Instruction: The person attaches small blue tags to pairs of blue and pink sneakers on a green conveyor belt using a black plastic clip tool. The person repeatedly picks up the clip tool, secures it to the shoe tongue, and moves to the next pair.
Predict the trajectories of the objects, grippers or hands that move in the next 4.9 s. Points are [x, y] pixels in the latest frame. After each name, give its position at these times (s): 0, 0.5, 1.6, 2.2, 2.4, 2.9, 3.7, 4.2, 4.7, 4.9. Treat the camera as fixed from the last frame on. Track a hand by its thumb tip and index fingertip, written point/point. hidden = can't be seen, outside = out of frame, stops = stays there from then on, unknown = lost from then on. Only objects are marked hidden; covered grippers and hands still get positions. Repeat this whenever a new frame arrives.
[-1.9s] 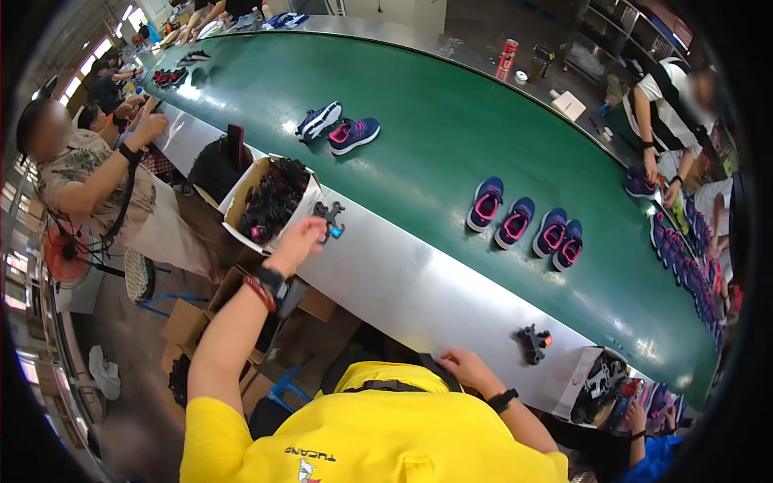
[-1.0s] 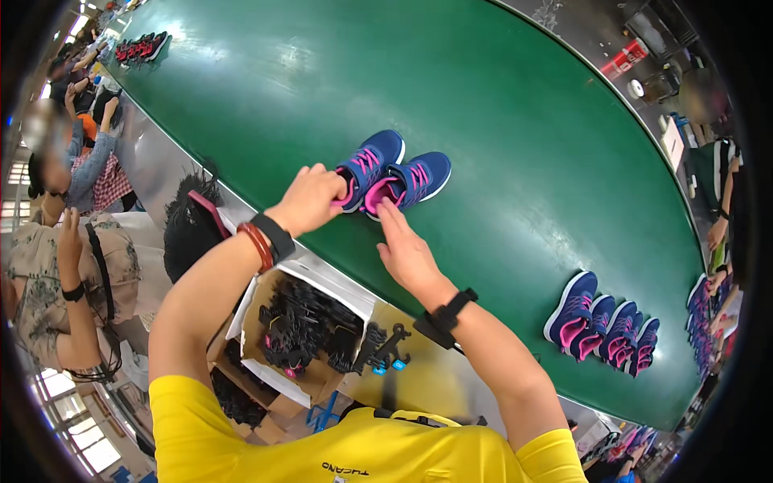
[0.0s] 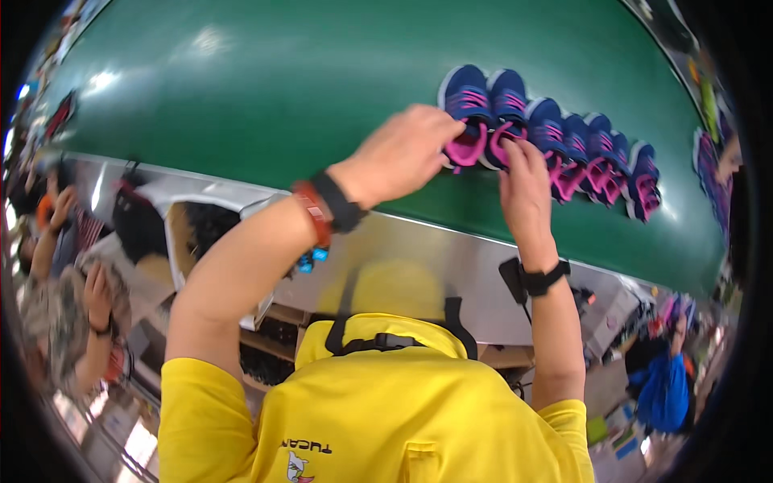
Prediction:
navy and pink sneaker: [465, 112] [439, 135] [457, 110] [441, 110] [425, 112] [416, 113] [410, 114] [392, 83] stops
navy and pink sneaker: [506, 114] [496, 116] [496, 116] [496, 116] [495, 112] [481, 117] [484, 119] [445, 102] stops
black hanger with blue tag: hidden [288, 261] [448, 208] [427, 205] [430, 186] [431, 179] [429, 178] [416, 174] [410, 168] [410, 168]
small stack of black hangers with blue tags: [307, 257] [288, 263] [340, 277] [340, 277] [340, 277] [340, 277] [340, 277] [340, 277] [347, 273] [396, 277]
left hand: [444, 157]/[464, 124] [238, 246]/[241, 233] [419, 162]/[433, 153] [403, 190]/[444, 173] [384, 181]/[423, 162] [382, 177]/[412, 164] [381, 177]/[409, 163] [355, 168]/[409, 148] [330, 172]/[366, 146] [360, 192]/[390, 178]
right hand: [507, 171]/[507, 145] [320, 253]/[311, 246] [444, 203]/[433, 208] [431, 196]/[417, 209] [502, 169]/[501, 151] [460, 182]/[466, 172] [458, 180]/[460, 171] [456, 174]/[453, 158] [358, 280]/[348, 271] [405, 278]/[404, 270]

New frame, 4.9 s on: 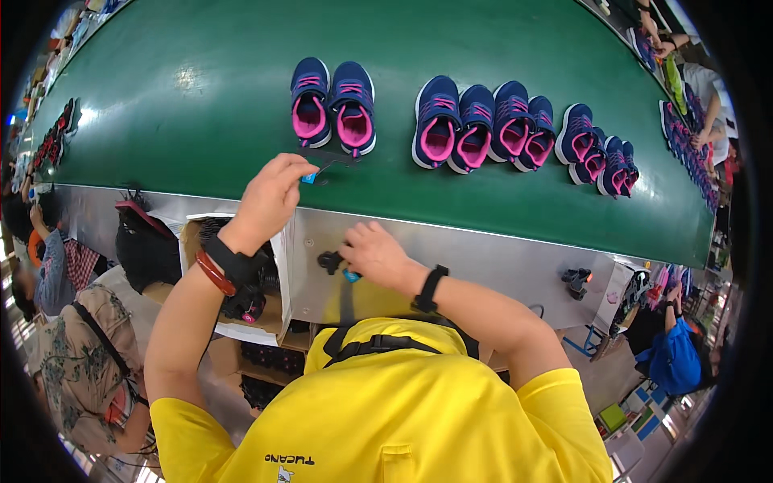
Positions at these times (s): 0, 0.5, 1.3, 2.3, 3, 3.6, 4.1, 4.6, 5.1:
navy and pink sneaker: [436, 122] [434, 120] [419, 112] [412, 120] [404, 96] stops
navy and pink sneaker: [472, 128] [472, 128] [472, 128] [468, 122] [441, 107] stops
navy and pink sneaker: [508, 121] [508, 121] [508, 121] [508, 121] [508, 121] [494, 115] [497, 113] [490, 126] [487, 125]
black hanger with blue tag: hidden [388, 256] [434, 185] [434, 174] [415, 158] stops
black hanger with blue tag: hidden hidden hidden hidden [429, 262] [507, 193] [508, 182] [510, 170] [514, 171]
small stack of black hangers with blue tags: [341, 262] [369, 265] [398, 267] stops
left hand: [293, 183]/[314, 168] [410, 159]/[424, 151] [407, 169]/[433, 152] [396, 176]/[413, 168] [467, 156]/[492, 142] [483, 162]/[486, 158] [480, 159]/[502, 151] [471, 169]/[488, 160] [477, 168]/[485, 163]
right hand: [352, 265]/[351, 258] [393, 249]/[398, 247] [433, 185]/[421, 179] [456, 175]/[457, 169] [434, 262]/[431, 257] [501, 199]/[500, 185] [502, 185]/[490, 176] [526, 177]/[527, 162] [520, 180]/[524, 170]

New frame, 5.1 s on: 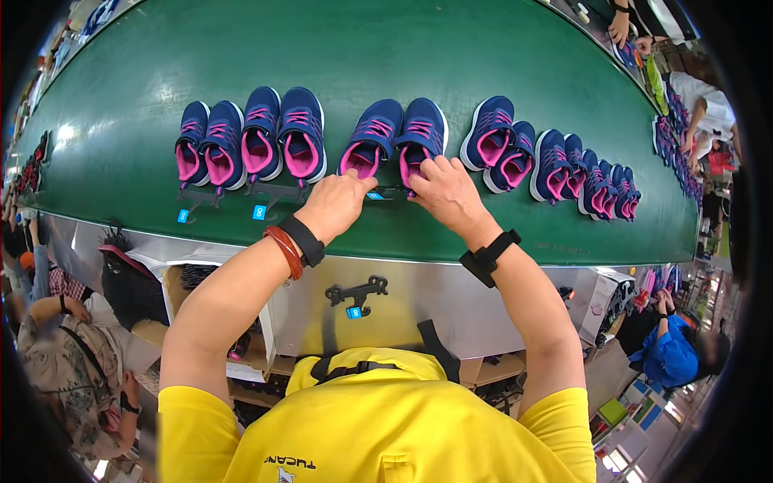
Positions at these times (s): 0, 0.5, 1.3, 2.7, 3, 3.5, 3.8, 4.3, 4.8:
navy and pink sneaker: [371, 141] [359, 133] [353, 135] stops
navy and pink sneaker: [422, 142] [400, 147] stops
navy and pink sneaker: [488, 133] [488, 133] [487, 132] [452, 147] [450, 149] [441, 136] [432, 135] stops
navy and pink sneaker: [512, 157] [512, 157] [512, 157] [513, 156] [511, 160] [475, 150] stops
black hanger with blue tag: [389, 191] [368, 204] stops
black hanger with blue tag: hidden hidden [443, 252] [474, 201] [479, 201] [454, 202] stops
black hanger with blue tag: hidden hidden [478, 298] [478, 298] [478, 298] [478, 298] [456, 308] [525, 256] [564, 220]
left hand: [355, 191]/[370, 184] [327, 200]/[372, 176] [461, 157]/[470, 152] [440, 201]/[455, 193] [442, 201]/[454, 193] [424, 206]/[456, 186] [444, 200]/[466, 178] [507, 201]/[524, 187] [519, 187]/[526, 182]
right hand: [415, 197]/[416, 185] [418, 210]/[419, 195] [445, 258]/[443, 254] [499, 192]/[504, 179] [492, 206]/[499, 196] [494, 207]/[497, 190] [431, 308]/[425, 289] [494, 266]/[493, 254] [532, 227]/[531, 209]

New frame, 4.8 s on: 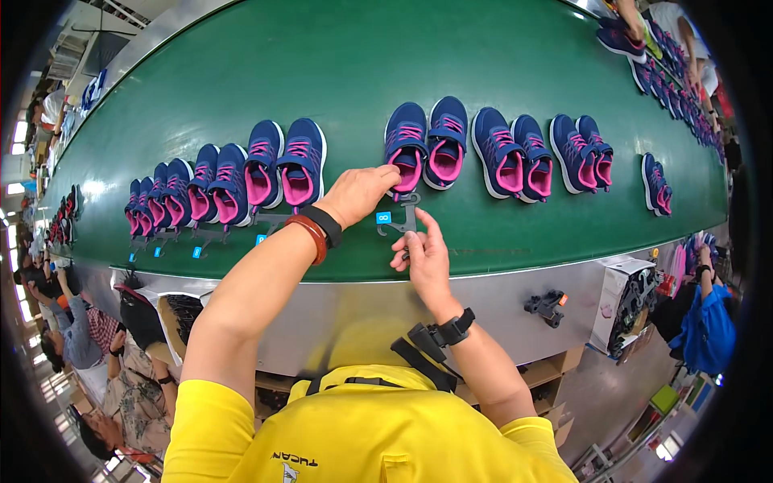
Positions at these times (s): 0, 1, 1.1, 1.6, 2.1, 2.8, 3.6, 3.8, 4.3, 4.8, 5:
navy and pink sneaker: [405, 147] [372, 165] [372, 166] [368, 168] [373, 186] [373, 194] [289, 175] stops
navy and pink sneaker: [446, 142] [447, 142] [447, 144] [436, 159] [416, 172] [414, 174] [328, 173] stops
black hanger with blue tag: [407, 221] [400, 216] [399, 213] [398, 219] [400, 250] [400, 250] [298, 236] stops
left hand: [385, 188]/[394, 180] [366, 227]/[388, 206] [365, 225]/[387, 203] [369, 224]/[388, 211] [374, 261]/[391, 235] [374, 262]/[382, 245] [373, 372]/[376, 356] [378, 386]/[379, 378] [353, 379]/[347, 373] [317, 362]/[287, 357] [313, 360]/[288, 351]
right hand: [408, 233]/[414, 211] [446, 197]/[446, 173] [445, 199]/[446, 181] [431, 212]/[430, 205] [430, 232]/[417, 213] [425, 232]/[413, 214] [432, 270]/[428, 248] [439, 263]/[436, 243] [401, 312]/[393, 282] [425, 318]/[433, 286] [423, 318]/[431, 288]

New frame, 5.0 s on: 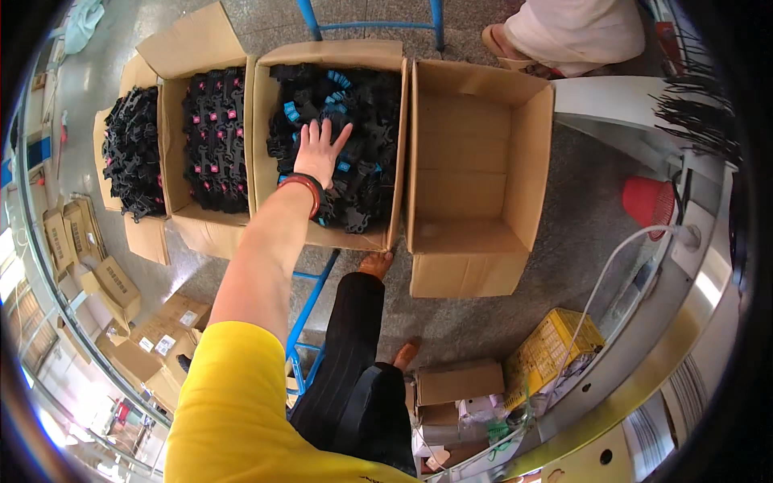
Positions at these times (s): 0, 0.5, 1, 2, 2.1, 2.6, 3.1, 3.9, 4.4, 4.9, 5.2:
bundle of black hangers with blue tags: [319, 133] [314, 134] [314, 145] outside outside [552, 472] [555, 454] outside outside outside outside
left hand: [328, 178]/[348, 124] [324, 174]/[345, 122] [334, 181]/[341, 131] outside outside/[541, 481] [529, 477]/[572, 467] [543, 462]/[566, 447] outside outside outside outside
right hand: [507, 449]/[532, 449] [506, 440]/[530, 439] [508, 431]/[533, 429] outside/[541, 459] outside/[536, 458] [527, 462]/[536, 449] [534, 482]/[547, 474] outside outside outside outside

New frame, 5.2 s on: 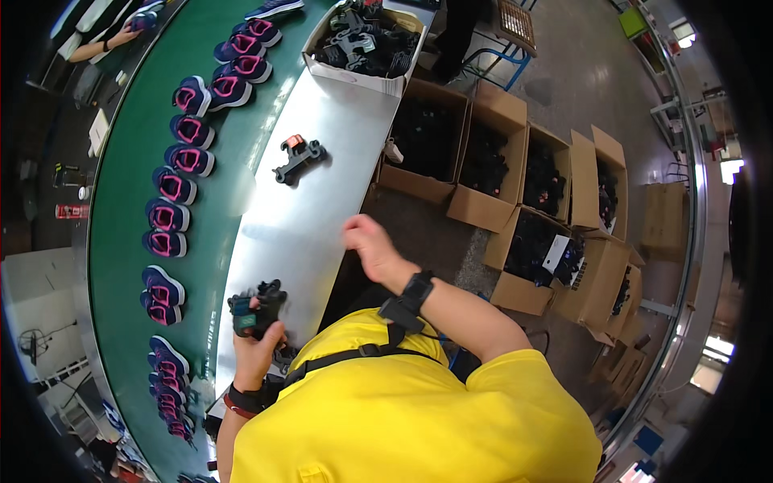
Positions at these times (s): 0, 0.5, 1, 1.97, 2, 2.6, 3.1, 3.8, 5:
navy and pink sneaker: [159, 307] [159, 307] [159, 307] [159, 307] [159, 307] [159, 307] [159, 307] [159, 307] [149, 339]
bundle of black hangers with blue tags: [256, 310] [248, 286] [276, 255] [276, 235] [276, 235] [276, 235] [276, 235] [285, 222] [198, 263]
black hanger stack with orange tags: [298, 159] [298, 159] [298, 159] [299, 145] [301, 145] [488, 151] hidden hidden hidden
left hand: [280, 325]/[263, 301] [270, 290]/[260, 281] [313, 297]/[264, 271] [264, 342]/[252, 321] [264, 342]/[251, 320] [248, 337]/[230, 313] [248, 356]/[225, 339] [184, 359]/[169, 350] [175, 340]/[175, 341]
right hand: [345, 236]/[344, 229] [395, 166]/[396, 170] [269, 258]/[273, 251] [322, 157]/[308, 136] [323, 154]/[310, 135] [468, 141]/[469, 151] [310, 232]/[311, 229] [299, 205]/[294, 198] [187, 336]/[185, 324]

